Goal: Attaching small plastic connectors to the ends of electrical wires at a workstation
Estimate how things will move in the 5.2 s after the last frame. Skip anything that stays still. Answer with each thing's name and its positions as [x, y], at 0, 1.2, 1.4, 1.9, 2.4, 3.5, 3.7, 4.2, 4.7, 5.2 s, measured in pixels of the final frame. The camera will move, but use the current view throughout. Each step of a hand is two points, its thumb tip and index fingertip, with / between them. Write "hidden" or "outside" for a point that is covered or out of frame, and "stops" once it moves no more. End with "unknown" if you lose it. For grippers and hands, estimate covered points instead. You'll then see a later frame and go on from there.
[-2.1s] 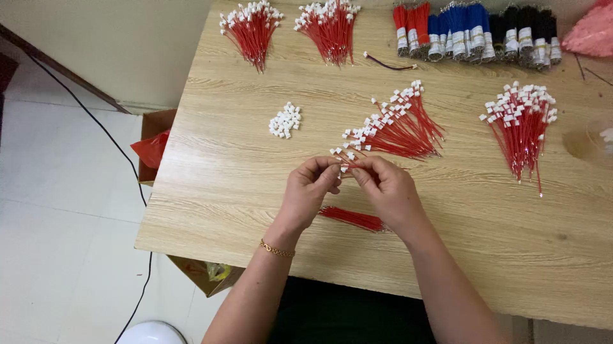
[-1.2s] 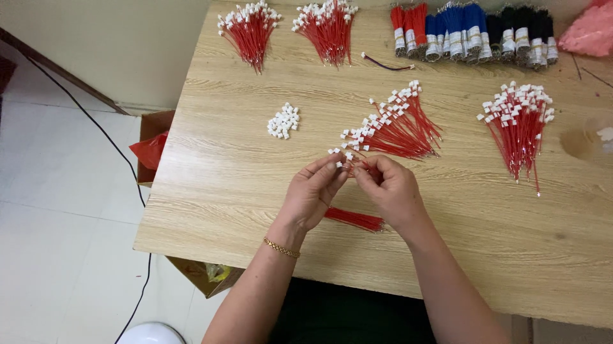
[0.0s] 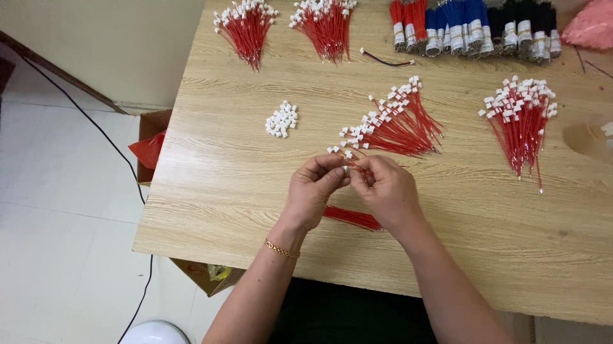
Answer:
small bunch of thin red wires: [362, 171] [360, 166] [357, 167] [362, 161] [362, 164] [360, 169] [361, 169] [358, 166] [364, 155] [362, 161]
left hand: [340, 171]/[340, 160] [324, 157]/[327, 149] [339, 163]/[341, 155] [343, 166]/[345, 159] [346, 167]/[354, 166] [335, 159]/[342, 157] [338, 158]/[343, 159] [344, 161]/[344, 165] [299, 132]/[295, 122] [292, 127]/[290, 125]
right hand: [351, 174]/[355, 171] [352, 168]/[353, 168] [352, 170]/[351, 166] [362, 162]/[359, 158] [361, 162]/[361, 163] [349, 174]/[355, 174] [352, 174]/[357, 173] [352, 172]/[357, 171] [367, 158]/[363, 158] [359, 163]/[357, 163]

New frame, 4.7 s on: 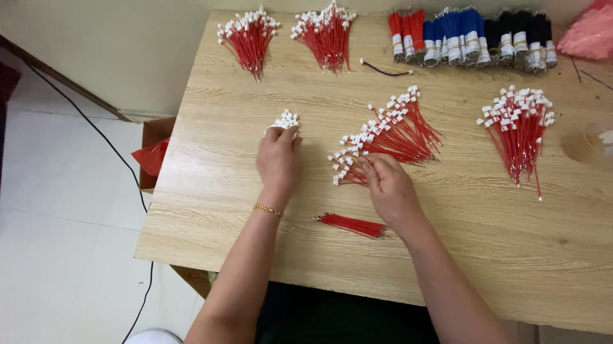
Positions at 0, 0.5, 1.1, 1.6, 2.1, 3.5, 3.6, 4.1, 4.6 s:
small bunch of thin red wires: [362, 162] [360, 168] [360, 168] [360, 172] [359, 173] [362, 162] [358, 161] [354, 171] [353, 178]
left hand: [298, 139]/[295, 130] [292, 135]/[290, 132] [297, 137]/[295, 136] [334, 166]/[343, 165] [332, 163]/[343, 162] [300, 131]/[298, 126] [303, 134]/[301, 130] [313, 137]/[311, 135] [339, 178]/[339, 162]
right hand: [365, 165]/[361, 165] [357, 170]/[356, 170] [359, 171]/[357, 172] [356, 176]/[356, 176] [352, 178]/[355, 177] [366, 164]/[366, 161] [358, 168]/[359, 165] [354, 172]/[352, 170] [353, 181]/[354, 177]

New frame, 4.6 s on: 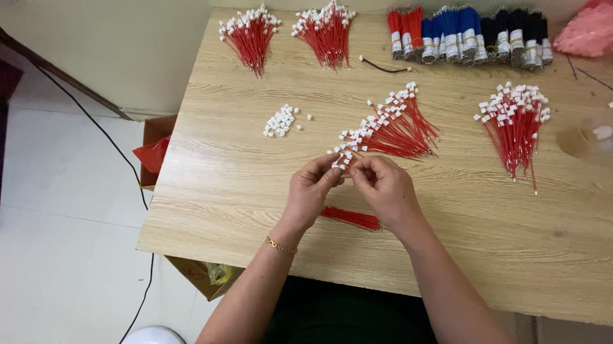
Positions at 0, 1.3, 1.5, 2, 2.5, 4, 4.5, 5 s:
bundle of red wires with bare metal tips: [351, 218] [351, 218] [351, 218] [351, 218] [351, 218] [398, 160] [386, 155] [373, 149]
wide fan of red wires with white connectors: [393, 127] [393, 127] [393, 127] [391, 127] [408, 112] stops
left hand: [340, 170]/[339, 154] [346, 176]/[348, 168] [344, 178]/[346, 170] [323, 170]/[331, 158] [308, 172]/[314, 163] [339, 208]/[337, 206] [343, 167]/[348, 146] [312, 116]/[309, 118]
right hand: [353, 171]/[354, 168] [350, 177]/[354, 178] [348, 179]/[351, 179] [341, 179]/[344, 167] [360, 143]/[362, 134] [404, 166]/[394, 164] [341, 191]/[336, 184] [365, 155]/[366, 153]

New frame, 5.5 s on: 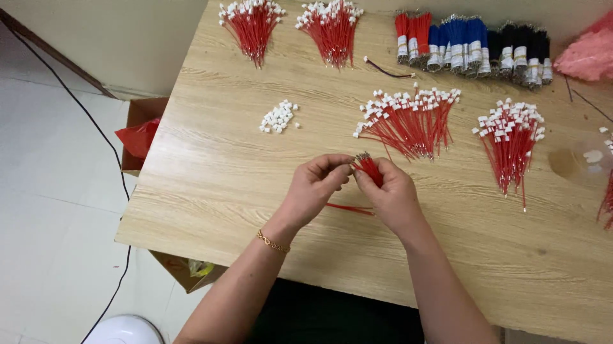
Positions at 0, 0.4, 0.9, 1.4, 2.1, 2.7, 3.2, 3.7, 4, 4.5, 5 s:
bundle of red wires with bare metal tips: [369, 170] [375, 182] [372, 187] [369, 185] [367, 182] [371, 175] [426, 152] [380, 166] [370, 180] [376, 184] [374, 184]
small white connector: hidden [348, 176] [342, 175] [342, 174] [347, 177] [347, 164] [347, 155] stops
left hand: [348, 169]/[351, 161] [344, 178]/[349, 171] [336, 176]/[345, 169] [336, 175]/[344, 167] [338, 175]/[346, 167] [346, 170]/[351, 164] [309, 135]/[310, 119] [326, 153]/[331, 145] [346, 173]/[350, 168] [345, 176]/[351, 172] [340, 171]/[348, 167]
right hand: [358, 172]/[359, 168] [357, 181]/[358, 179] [358, 187]/[360, 186] [358, 184]/[358, 187] [354, 182]/[361, 185] [357, 175]/[360, 175] [418, 151]/[412, 151] [368, 168]/[367, 174] [356, 176]/[357, 181] [359, 183]/[359, 181] [358, 185]/[361, 185]

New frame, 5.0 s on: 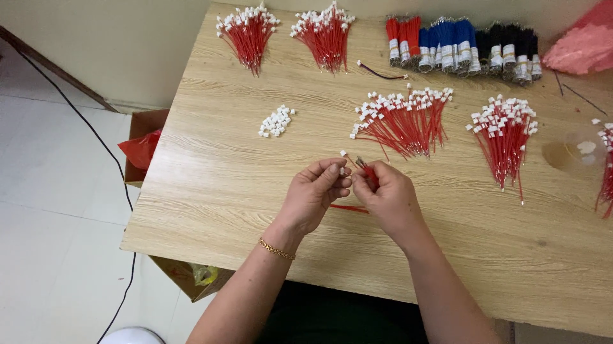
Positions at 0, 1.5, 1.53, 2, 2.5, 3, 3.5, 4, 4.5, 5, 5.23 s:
bundle of red wires with bare metal tips: [369, 176] [386, 155] [384, 156] [379, 162] [374, 176] [373, 179] [372, 179] [370, 181] [369, 180] [376, 167] [413, 149]
left hand: [337, 165]/[344, 162] [299, 116]/[296, 106] [297, 116]/[294, 108] [326, 144]/[327, 134] [348, 175]/[350, 167] [338, 173]/[342, 166] [334, 172]/[341, 166] [336, 173]/[341, 168] [338, 173]/[342, 168] [342, 165]/[345, 160] [331, 151]/[331, 139]
right hand: [354, 178]/[358, 178] [372, 153]/[371, 156] [370, 154]/[370, 157] [363, 163]/[364, 165] [356, 177]/[358, 175] [355, 179]/[357, 180] [360, 179]/[359, 187] [358, 180]/[360, 193] [356, 179]/[361, 190] [365, 165]/[364, 171] [400, 145]/[390, 155]

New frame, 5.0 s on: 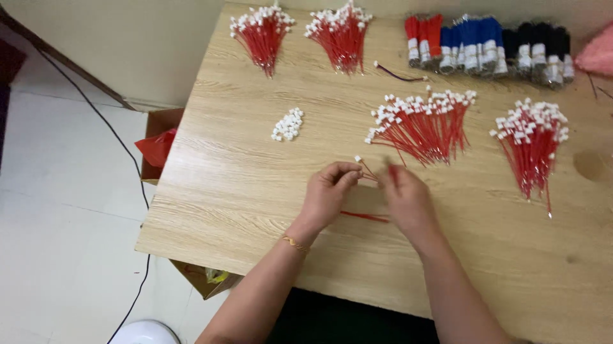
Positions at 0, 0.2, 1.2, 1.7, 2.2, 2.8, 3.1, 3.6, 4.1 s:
bundle of red wires with bare metal tips: [393, 176] [434, 158] [386, 185] [381, 191] [382, 193] [388, 190] [382, 190] [380, 192] [373, 194]
pile of small white connectors: [288, 125] [288, 125] [283, 157] [290, 163] stops
left hand: [356, 172]/[360, 166] [346, 157]/[345, 145] [301, 173]/[307, 160] [312, 182]/[310, 182] [360, 196]/[359, 189] [348, 190]/[352, 180] [347, 189]/[352, 179] [349, 192]/[351, 183] [354, 194]/[357, 185]
right hand: [382, 174]/[380, 179] [419, 154]/[408, 163] [379, 187]/[378, 190] [366, 193]/[368, 192] [369, 196]/[370, 196] [371, 192]/[372, 195] [369, 191]/[369, 197] [368, 194]/[368, 197] [364, 193]/[368, 194]

